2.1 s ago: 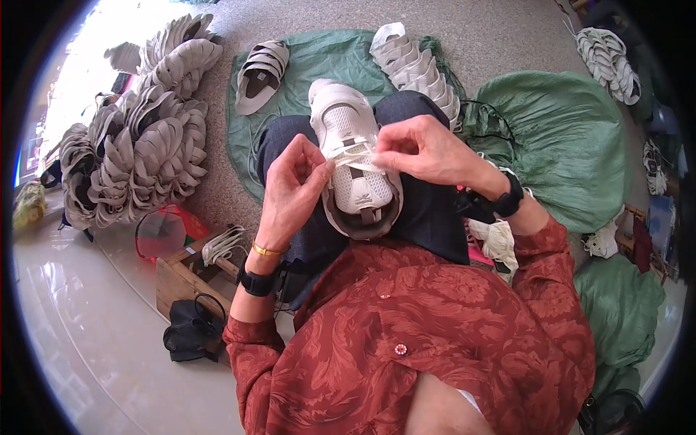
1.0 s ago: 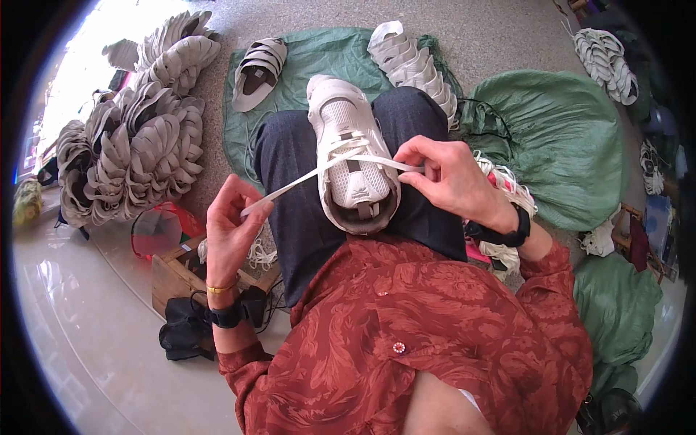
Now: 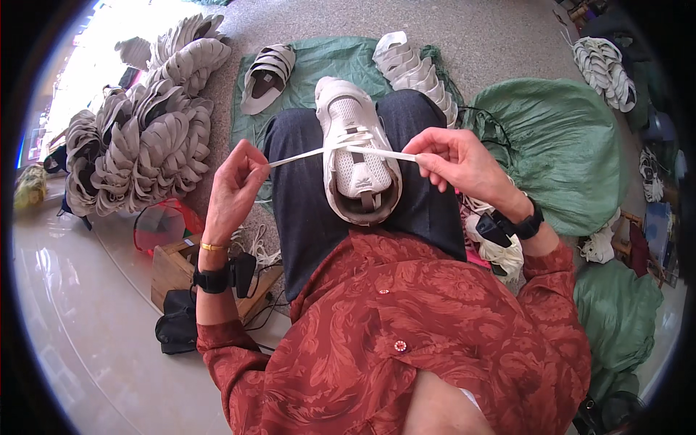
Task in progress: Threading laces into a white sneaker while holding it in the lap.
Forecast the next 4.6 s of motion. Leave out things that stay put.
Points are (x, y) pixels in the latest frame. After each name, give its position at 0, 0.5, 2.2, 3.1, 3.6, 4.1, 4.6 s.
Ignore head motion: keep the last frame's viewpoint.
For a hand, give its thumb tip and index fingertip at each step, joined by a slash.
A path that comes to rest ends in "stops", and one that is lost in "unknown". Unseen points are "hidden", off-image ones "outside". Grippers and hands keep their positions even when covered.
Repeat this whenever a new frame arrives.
left hand: (267, 167)/(260, 168) (265, 171)/(258, 174) (164, 212)/(160, 213) (121, 183)/(120, 185) (306, 195)/(299, 198) (312, 160)/(307, 166) (311, 154)/(307, 157)
right hand: (417, 161)/(407, 156) (418, 150)/(419, 145) (551, 136)/(547, 129) (520, 106)/(517, 113) (414, 157)/(403, 157) (388, 139)/(379, 127) (381, 143)/(382, 135)

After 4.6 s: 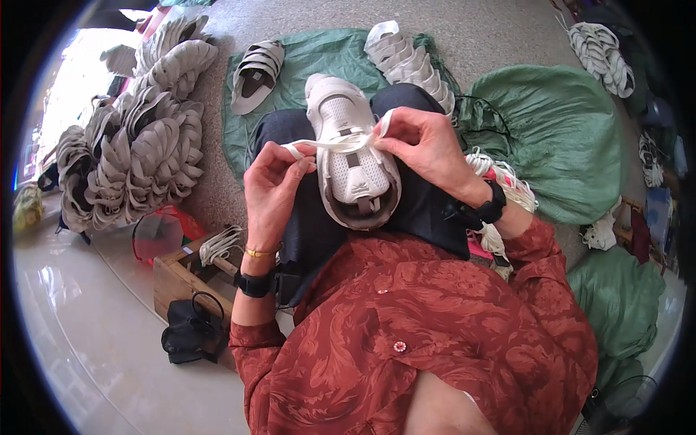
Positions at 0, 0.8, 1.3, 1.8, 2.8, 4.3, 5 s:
white shoelace: (345, 142) (348, 141) (351, 141) (347, 139) (309, 143) (354, 153) (355, 151)
left hand: (305, 157)/(301, 160) (321, 162)/(315, 162) (326, 158)/(317, 162) (326, 156)/(314, 161) (328, 168)/(324, 159) (230, 188)/(228, 193) (323, 146)/(317, 156)
right hand: (378, 141)/(378, 133) (384, 156)/(387, 142) (393, 160)/(386, 150) (390, 155)/(384, 145) (340, 159)/(344, 150) (520, 144)/(524, 156) (497, 147)/(500, 155)

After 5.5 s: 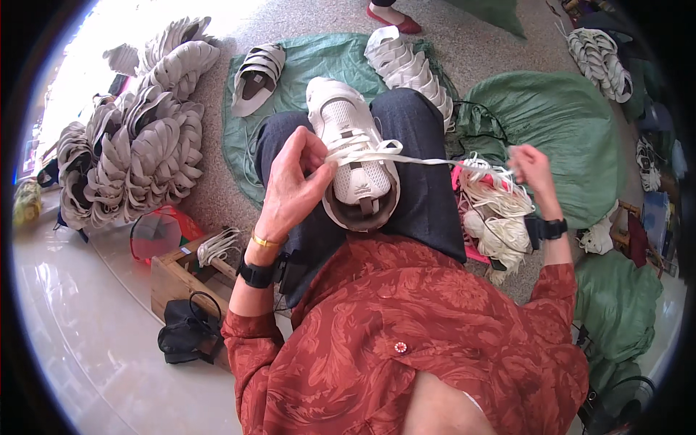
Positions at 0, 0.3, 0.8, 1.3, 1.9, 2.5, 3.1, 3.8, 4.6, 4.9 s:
white shoelace: (358, 154) (357, 154) (356, 158) (352, 159) (353, 161) (350, 155) (357, 153) (347, 165) (332, 157) (348, 145)
left hand: (332, 162)/(322, 157) (330, 167)/(320, 164) (329, 175)/(316, 173) (269, 212)/(252, 211) (269, 201)/(258, 203) (264, 84)/(261, 77) (343, 135)/(330, 128) (217, 147)/(210, 122) (255, 157)/(248, 150) (341, 188)/(344, 177)
right hand: (514, 148)/(513, 152) (401, 147)/(402, 141) (386, 140)/(383, 139) (380, 150)/(374, 140) (410, 170)/(413, 164) (403, 172)/(408, 178) (428, 188)/(429, 190) (433, 183)/(429, 186) (359, 182)/(361, 177) (363, 184)/(367, 175)

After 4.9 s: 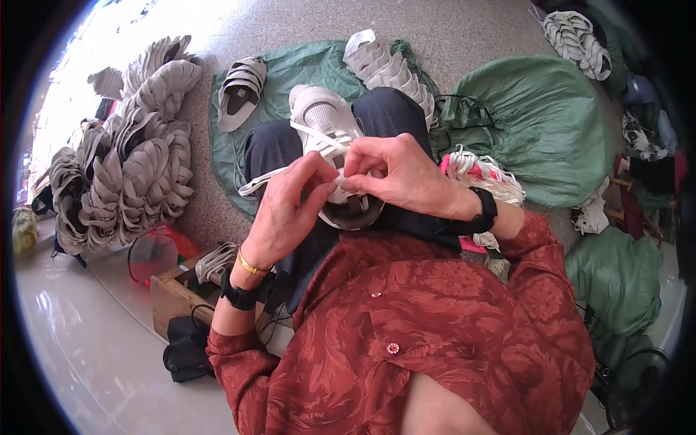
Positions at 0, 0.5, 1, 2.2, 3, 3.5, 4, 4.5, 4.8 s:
white shoelace: (332, 147) (332, 145) (333, 143) (333, 136) (336, 150) (351, 150) (357, 157) (346, 158) (343, 160)
left hand: (329, 188)/(330, 177) (319, 169)/(310, 171) (324, 171)/(317, 169) (332, 159)/(328, 161) (296, 158)/(294, 161) (324, 140)/(319, 141) (310, 161)/(296, 162) (317, 175)/(311, 156) (320, 185)/(306, 174)
right hand: (350, 183)/(352, 174) (363, 196)/(355, 187) (364, 195)/(359, 192) (366, 171)/(357, 149) (451, 99)/(447, 106) (516, 111)/(511, 110) (511, 121)/(511, 126) (517, 149)/(519, 155) (526, 143)/(522, 145)

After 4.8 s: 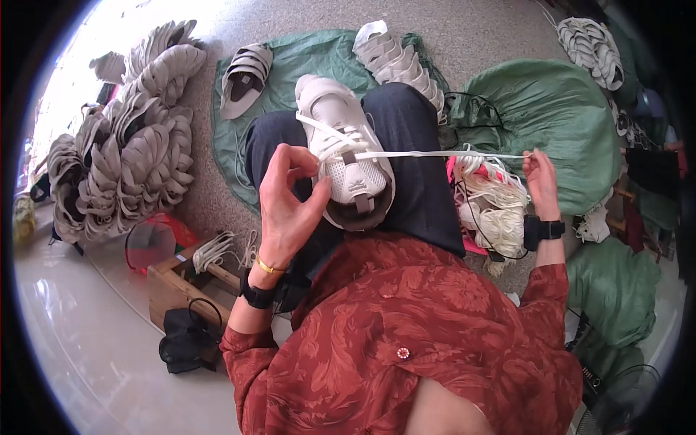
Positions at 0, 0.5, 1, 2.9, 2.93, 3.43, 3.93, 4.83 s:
white shoelace: (350, 153) (354, 146) (350, 139) (435, 150) (435, 148) (341, 151) (354, 163) (350, 149)
left hand: (326, 180)/(312, 167) (330, 162)/(329, 151) (332, 157)/(326, 150) (323, 147)/(321, 139) (322, 148)/(320, 141) (311, 134)/(306, 134) (315, 125)/(326, 117) (316, 173)/(305, 172)
right hand: (536, 149)/(532, 151) (403, 161)/(399, 149) (370, 150)/(385, 148) (337, 153)/(343, 150) (337, 153)/(343, 149) (320, 138)/(319, 137) (318, 149)/(321, 153) (368, 190)/(379, 185)

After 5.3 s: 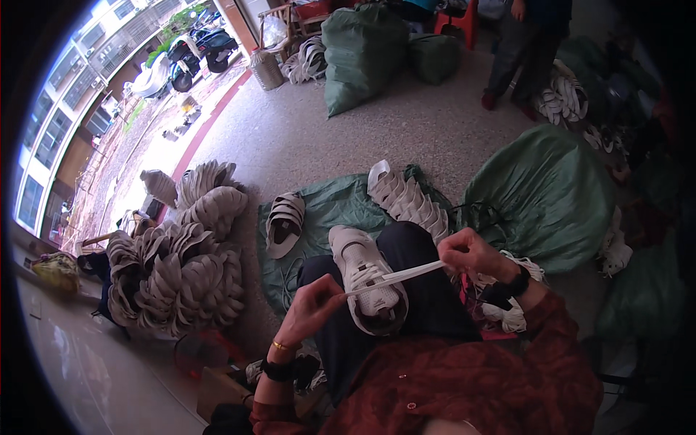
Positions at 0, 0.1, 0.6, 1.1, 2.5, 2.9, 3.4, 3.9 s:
white shoelace: (377, 283) (378, 281) (385, 279) (364, 275) stops
left hand: (346, 299)/(339, 301) (352, 300)/(345, 301) (374, 297)/(367, 294) (376, 301)/(372, 297) (366, 298)/(364, 288) (364, 297)/(362, 288) (362, 290)/(358, 286) (363, 289)/(358, 286)
right hand: (440, 256)/(454, 268) (445, 248)/(459, 264) (450, 226)/(457, 249) (388, 291)/(378, 283) (387, 281)/(390, 278) (380, 277)/(384, 271) (378, 278)/(379, 280) (380, 279)/(382, 278)

